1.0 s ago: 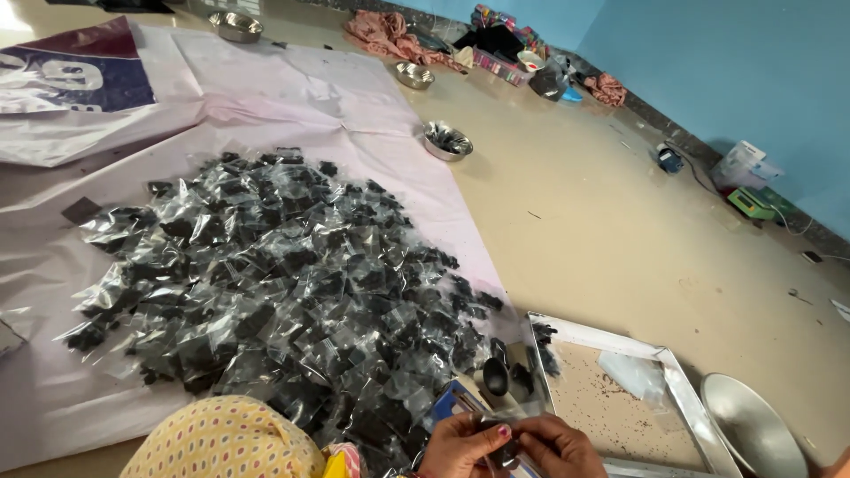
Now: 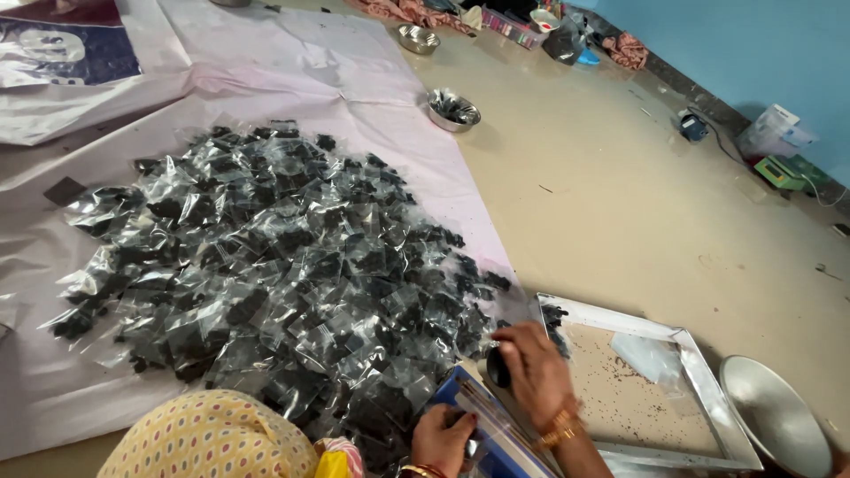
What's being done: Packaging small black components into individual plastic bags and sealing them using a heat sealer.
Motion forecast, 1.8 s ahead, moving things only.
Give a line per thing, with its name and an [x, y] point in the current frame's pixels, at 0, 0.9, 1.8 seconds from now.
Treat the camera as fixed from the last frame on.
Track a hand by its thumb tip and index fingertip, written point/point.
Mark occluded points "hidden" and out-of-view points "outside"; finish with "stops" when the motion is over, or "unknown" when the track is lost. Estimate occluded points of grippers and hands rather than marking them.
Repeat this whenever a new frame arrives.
heat sealer lever with black knob: [505, 390] [481, 386] [522, 399]
right hand: [509, 338]/[501, 335] [460, 329]/[472, 347] [509, 339]/[503, 348]

